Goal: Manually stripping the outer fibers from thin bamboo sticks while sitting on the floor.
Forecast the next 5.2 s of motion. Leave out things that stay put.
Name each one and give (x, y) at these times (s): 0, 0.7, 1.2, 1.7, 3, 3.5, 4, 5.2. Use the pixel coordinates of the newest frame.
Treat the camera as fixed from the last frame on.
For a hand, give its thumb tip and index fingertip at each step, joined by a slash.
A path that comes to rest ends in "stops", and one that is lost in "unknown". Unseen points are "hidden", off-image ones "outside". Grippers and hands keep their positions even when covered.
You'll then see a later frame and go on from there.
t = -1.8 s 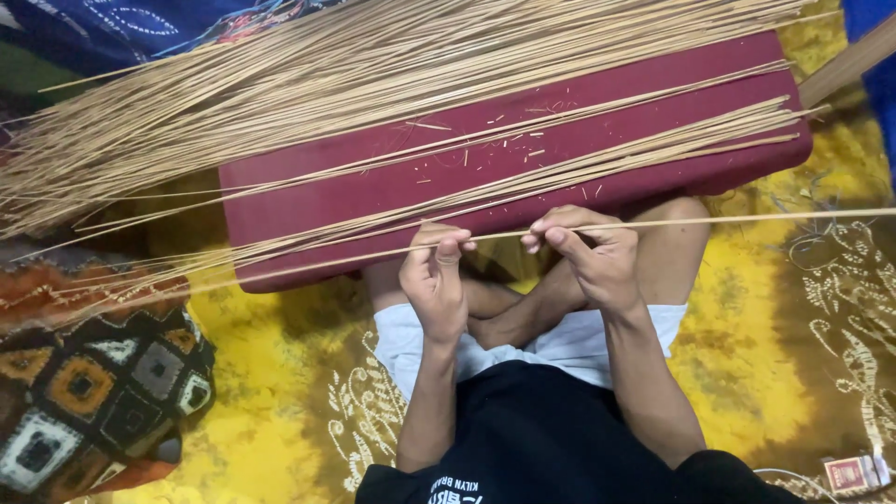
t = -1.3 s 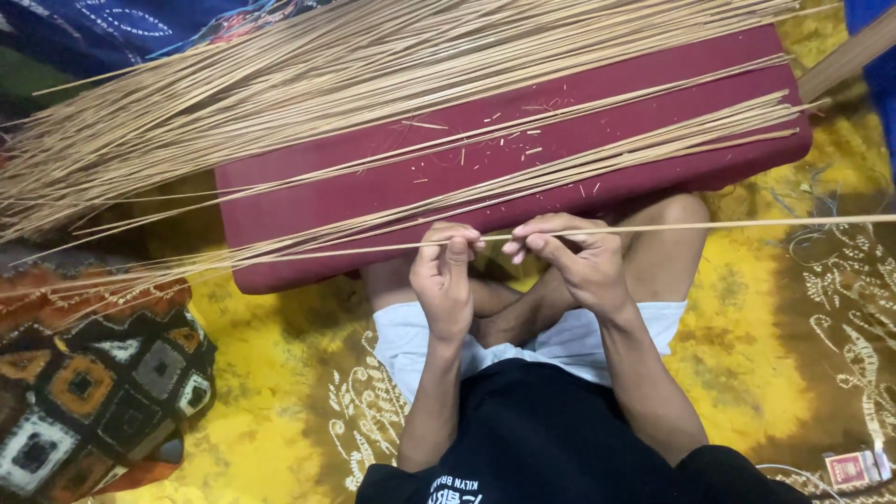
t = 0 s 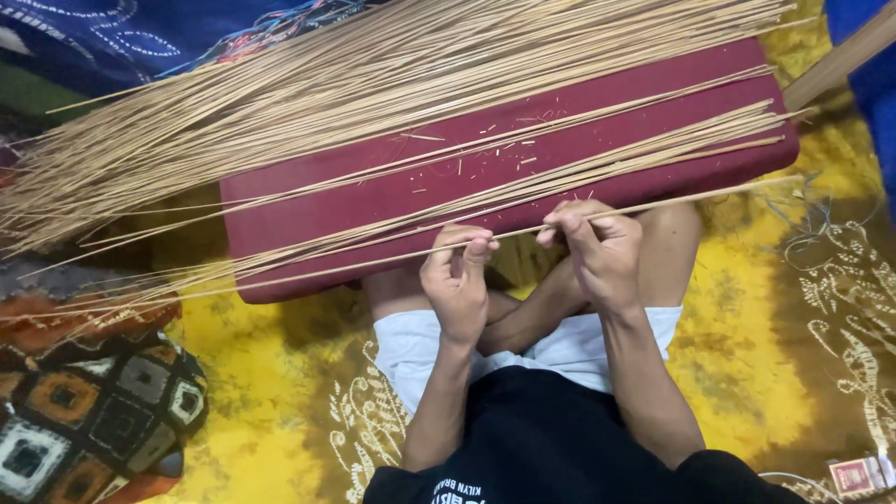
thin bamboo stick: (381, 260) (351, 250) (305, 277) (287, 263) (260, 267) (268, 264) (284, 279) (296, 282)
left hand: (482, 232)/(492, 236) (472, 230)/(482, 234) (472, 229)/(482, 232) (436, 233)/(462, 237) (419, 232)/(446, 233) (409, 231)/(437, 233) (428, 245)/(454, 243) (500, 240)/(484, 242)
right hand: (566, 215)/(547, 222) (547, 234)/(534, 235) (587, 200)/(564, 214) (558, 214)/(537, 225) (574, 208)/(562, 208) (564, 227)/(551, 220) (643, 191)/(571, 244) (541, 228)/(552, 237)

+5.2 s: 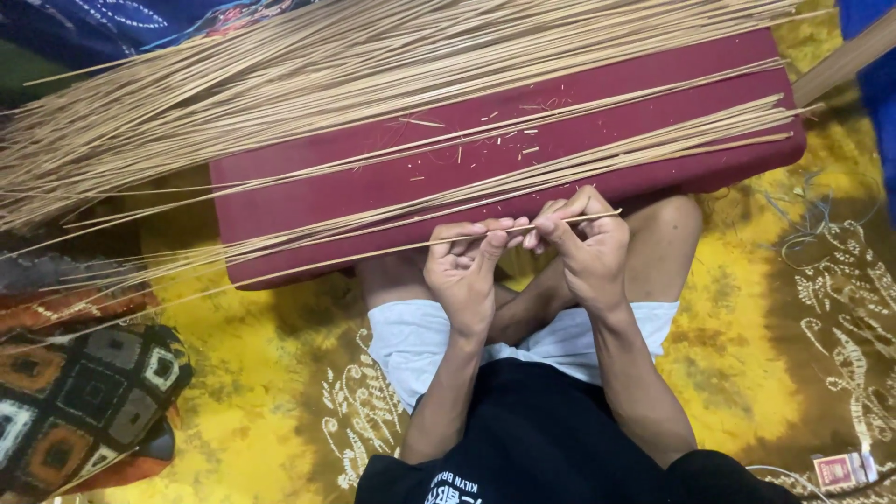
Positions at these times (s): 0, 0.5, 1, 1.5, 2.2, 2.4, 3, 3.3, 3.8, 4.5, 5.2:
thin bamboo stick: (287, 272) (318, 235) (392, 152) (400, 153) (378, 160) (376, 153) (384, 147) (390, 146) (392, 147) (389, 164) hidden
left hand: (497, 230)/(480, 233) (374, 221)/(373, 214) (209, 203)/(217, 197) (259, 189)/(266, 202) (326, 176)/(317, 172) (321, 167)/(313, 167) (314, 167)/(312, 159) (314, 173)/(313, 165) (319, 176)/(314, 167) (328, 192)/(319, 168) (312, 120)/(315, 115)
right hand: (538, 218)/(549, 227) (641, 164)/(639, 161) (786, 62)/(796, 49) (748, 69)/(758, 60) (617, 103)/(620, 91) (617, 100)/(622, 92) (622, 89)/(614, 80) (620, 90)/(617, 83) (625, 86)/(620, 86) (622, 113)/(615, 93) (584, 22)/(586, 26)

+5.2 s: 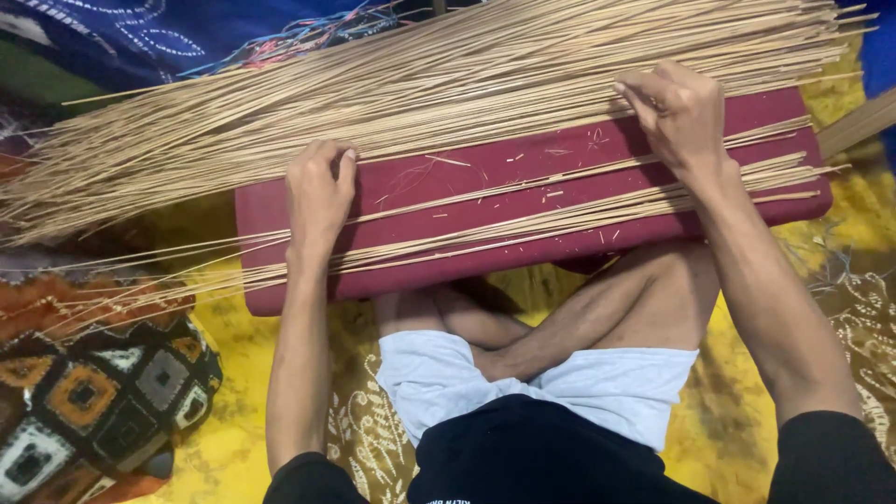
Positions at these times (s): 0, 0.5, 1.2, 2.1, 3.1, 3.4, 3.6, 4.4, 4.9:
thin bamboo stick: (469, 129) (565, 181) (731, 253) (743, 258) (734, 287) (734, 301) (734, 265) (723, 289) (722, 293)
left hand: (348, 157)/(350, 151) (344, 196)/(368, 198) (371, 267)/(404, 263) (433, 276)/(464, 267) (447, 281)/(466, 284) (447, 279)/(464, 285) (474, 291)/(480, 294) (467, 296)/(485, 299) (475, 293)/(491, 301)
right hand: (621, 78)/(623, 82) (728, 175)/(767, 154) (689, 234)/(679, 215) (579, 242)/(563, 255) (567, 287)/(549, 301) (572, 274)/(553, 282) (581, 256)/(560, 272) (564, 278)/(546, 292) (562, 282)/(542, 292)

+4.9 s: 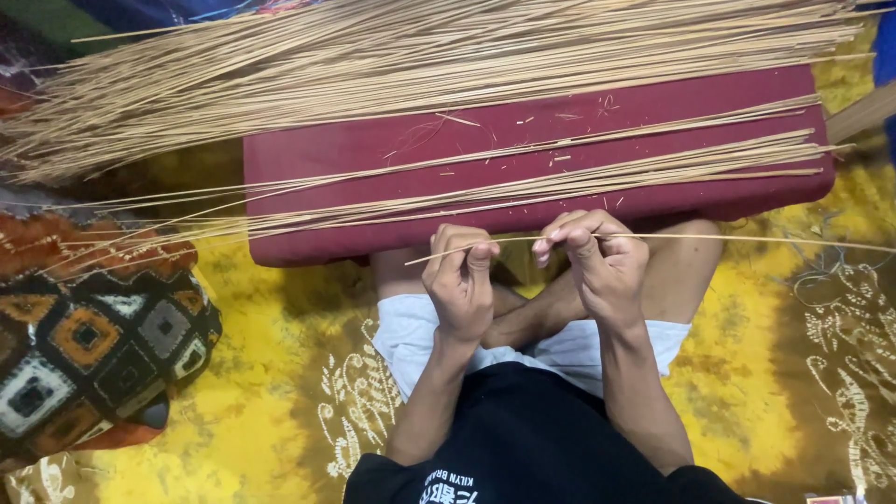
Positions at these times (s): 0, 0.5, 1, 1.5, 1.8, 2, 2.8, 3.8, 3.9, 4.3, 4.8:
thin bamboo stick: (735, 238) (736, 245) (738, 239) (714, 240) (695, 231) (673, 238) (673, 238) (629, 230) (634, 230) (596, 234) (600, 235)
left hand: (486, 237)/(500, 248) (498, 237)/(507, 249) (499, 237)/(510, 254) (484, 240)/(499, 250) (447, 239)/(475, 238) (482, 243)/(499, 246) (490, 235)/(508, 251) (495, 233)/(496, 213) (492, 234)/(508, 235) (475, 236)/(498, 242) (477, 240)/(495, 241)
right hand: (573, 229)/(551, 243) (567, 234)/(548, 246) (566, 231)/(546, 246) (573, 234)/(553, 243) (606, 221)/(581, 228) (580, 233)/(560, 242) (559, 229)/(543, 237) (562, 227)/(548, 237) (563, 228)/(546, 236) (565, 229)/(551, 236) (571, 229)/(553, 236)

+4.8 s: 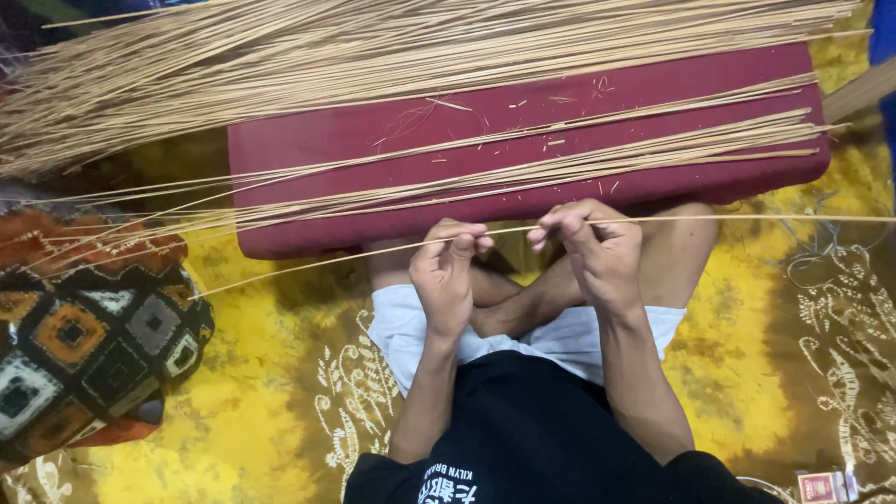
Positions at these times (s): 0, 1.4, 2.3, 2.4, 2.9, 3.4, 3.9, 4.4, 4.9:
thin bamboo stick: (595, 221) (582, 224) (566, 221) (566, 226) (518, 220) (489, 232) (483, 229) (478, 234) (471, 235)
left hand: (469, 229)/(488, 230) (483, 226)/(504, 234) (451, 228)/(486, 242) (448, 225)/(483, 235) (447, 223)/(473, 230) (440, 225)/(475, 235) (453, 226)/(482, 230) (461, 228)/(485, 241) (467, 230)/(485, 233)
right hand: (565, 216)/(548, 223) (546, 222)/(531, 233) (554, 214)/(538, 225) (542, 222)/(527, 233) (574, 211)/(554, 220) (558, 220)/(541, 228) (576, 211)/(557, 216) (532, 239)/(530, 230) (554, 221)/(540, 225)

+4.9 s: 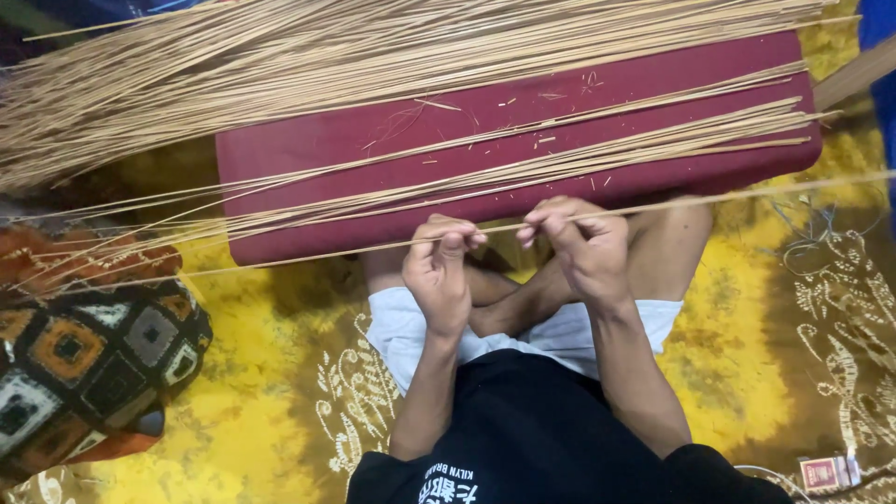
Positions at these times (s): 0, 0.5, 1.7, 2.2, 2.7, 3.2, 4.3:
thin bamboo stick: (462, 234) (444, 233) (402, 242) (387, 245) (345, 252) (324, 249) (309, 250)
left hand: (458, 229)/(476, 232) (431, 224)/(461, 229) (453, 224)/(466, 225) (434, 227)/(458, 228) (446, 229)/(467, 235) (433, 230)/(455, 231) (456, 231)/(476, 236)
right hand: (545, 218)/(531, 222) (562, 208)/(539, 213) (557, 212)/(552, 206) (578, 204)/(564, 202) (558, 216)/(552, 203) (568, 211)/(553, 209) (571, 215)/(538, 213)

